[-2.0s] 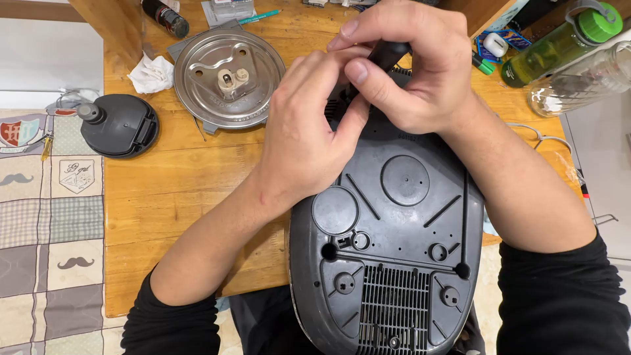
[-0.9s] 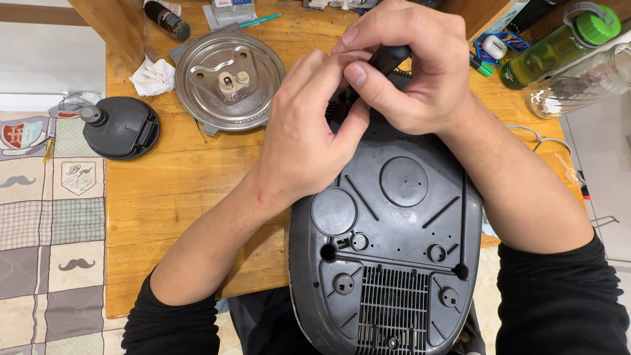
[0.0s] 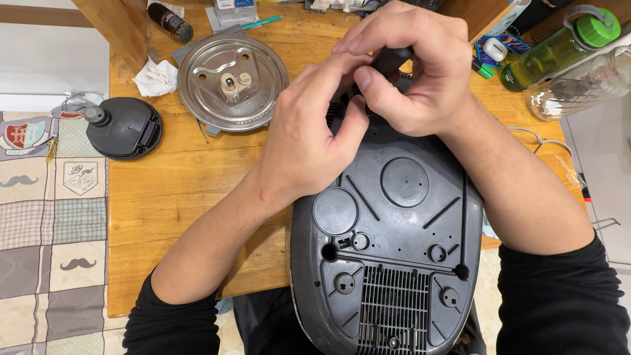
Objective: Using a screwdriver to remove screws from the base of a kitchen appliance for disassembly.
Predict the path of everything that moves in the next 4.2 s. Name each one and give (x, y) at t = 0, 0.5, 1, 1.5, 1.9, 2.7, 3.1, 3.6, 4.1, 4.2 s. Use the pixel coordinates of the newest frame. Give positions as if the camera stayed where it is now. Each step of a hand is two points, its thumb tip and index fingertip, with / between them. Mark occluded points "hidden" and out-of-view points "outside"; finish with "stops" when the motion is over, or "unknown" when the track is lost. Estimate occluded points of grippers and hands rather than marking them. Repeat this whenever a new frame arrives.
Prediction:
left hand: (360, 97)/(369, 61) (360, 99)/(361, 62) (359, 100)/(367, 65) (366, 92)/(364, 76) (368, 92)/(363, 71) (365, 95)/(362, 80) (365, 94)/(364, 77) (360, 99)/(366, 67) stops

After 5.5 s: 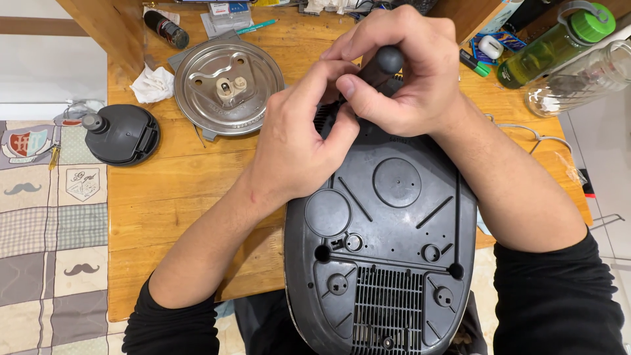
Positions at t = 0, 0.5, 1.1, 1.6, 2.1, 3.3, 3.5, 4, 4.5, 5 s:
black-handled screwdriver: (377, 71) (374, 68) (442, 41) (526, 75) (532, 92) (473, 69) (471, 70) (466, 74) (457, 78) (468, 64)
black kitchen appliance body with vented base: (381, 213) (381, 213) (381, 213) (385, 210) (387, 202) (376, 195) stops
left hand: (350, 101)/(355, 73) (359, 98)/(352, 71) (353, 111)/(350, 52) (355, 102)/(364, 82) (353, 105)/(355, 102) (410, 172)/(400, 162) stops
right hand: (339, 76)/(354, 51) (337, 74)/(347, 52) outside (586, 60)/(506, 72) (524, 81)/(542, 63) (452, 74)/(503, 29) (447, 74)/(493, 32) (453, 81)/(494, 40) (448, 81)/(478, 41) (477, 57)/(497, 21)

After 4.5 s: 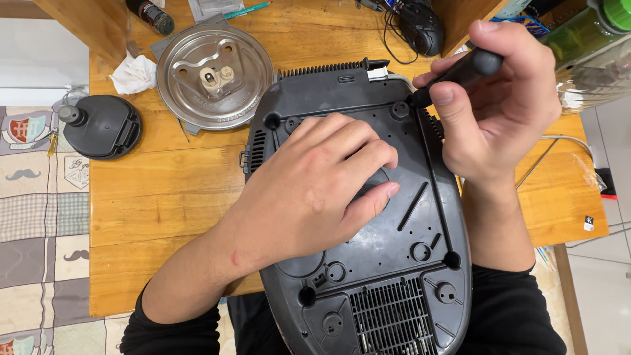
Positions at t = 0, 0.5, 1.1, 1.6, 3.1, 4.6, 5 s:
black-handled screwdriver: (455, 78) (466, 62) (467, 66) (467, 68) (460, 59) stops
right hand: (443, 82)/(482, 33) (477, 55)/(505, 9) (473, 62)/(506, 16) (460, 73)/(502, 25) (492, 36)/(507, 19) (531, 38)/(518, 30) (535, 33)/(511, 25)

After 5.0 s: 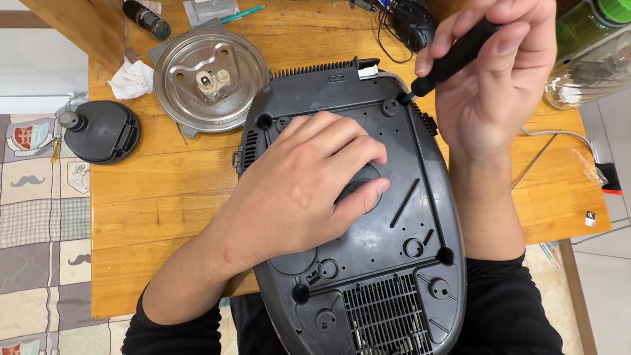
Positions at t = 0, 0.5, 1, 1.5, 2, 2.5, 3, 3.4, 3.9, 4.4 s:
right hand: (517, 31)/(495, 23) (523, 34)/(497, 27) (511, 29)/(496, 21) (507, 30)/(501, 16) (510, 33)/(496, 15) (511, 39)/(498, 28) (513, 39)/(500, 29) (505, 49)/(501, 34) (524, 31)/(507, 23) (509, 40)/(510, 30)

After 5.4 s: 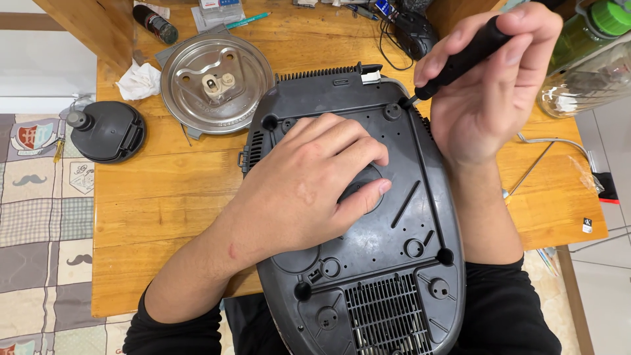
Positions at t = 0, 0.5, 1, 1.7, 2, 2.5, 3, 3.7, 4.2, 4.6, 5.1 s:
right hand: (518, 41)/(507, 30) (511, 41)/(503, 25) (508, 43)/(504, 27) (491, 50)/(502, 37) (505, 43)/(500, 8) (491, 48)/(508, 4) (471, 55)/(502, 21) (489, 46)/(504, 22) (506, 42)/(505, 21) (490, 46)/(508, 16) (486, 47)/(506, 9)

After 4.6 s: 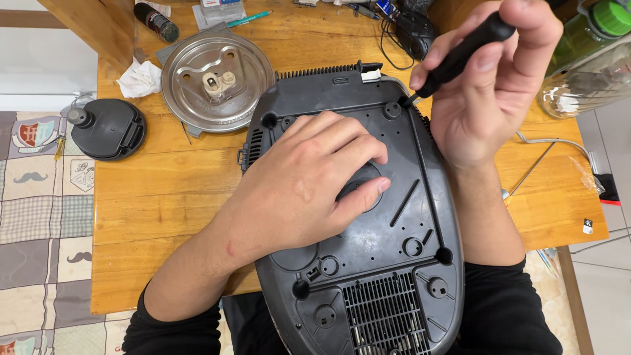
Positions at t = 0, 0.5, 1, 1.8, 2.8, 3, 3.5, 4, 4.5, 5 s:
black-handled screwdriver: (455, 61) (453, 58) (455, 58) (455, 60) (457, 63) (456, 62) (500, 64) (447, 168) (413, 117) (432, 94)
left hand: (386, 185)/(375, 169) (384, 184)/(375, 170) (384, 185)/(375, 169) (384, 184)/(375, 170) (384, 183)/(375, 169) (384, 185)/(374, 169) (388, 191)/(380, 174) (430, 347)/(453, 327) (437, 352)/(459, 330) (369, 336)/(420, 312)
right hand: (490, 45)/(508, 14) (486, 46)/(507, 8) (493, 46)/(513, 5) (477, 52)/(510, 11) (484, 52)/(509, 19) (497, 49)/(507, 16) (567, 58)/(590, 24) (406, 161)/(431, 132) (383, 98)/(392, 92) (403, 78)/(412, 58)

